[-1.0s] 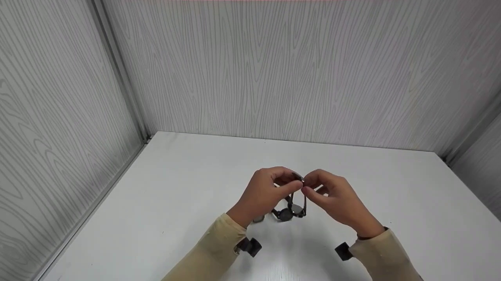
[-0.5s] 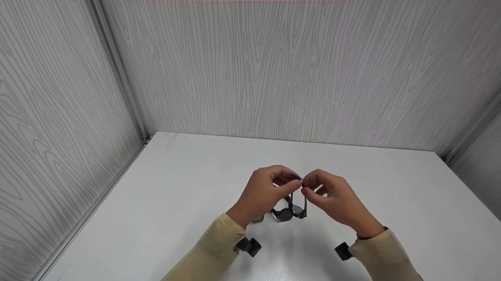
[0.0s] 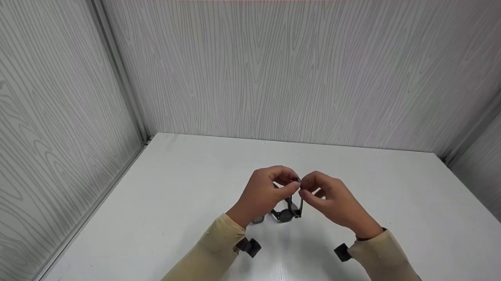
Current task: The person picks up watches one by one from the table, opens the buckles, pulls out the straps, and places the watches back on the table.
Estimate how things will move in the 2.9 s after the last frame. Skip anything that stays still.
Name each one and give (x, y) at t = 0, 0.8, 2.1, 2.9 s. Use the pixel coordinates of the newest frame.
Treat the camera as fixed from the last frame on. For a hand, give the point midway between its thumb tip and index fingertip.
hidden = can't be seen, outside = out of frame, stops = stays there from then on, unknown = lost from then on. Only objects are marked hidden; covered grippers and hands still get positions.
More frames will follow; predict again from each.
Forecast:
dark-strapped wristwatch: (296, 210) (297, 212) (305, 211) (304, 217)
right hand: (296, 187) (298, 185) (309, 174) (303, 181)

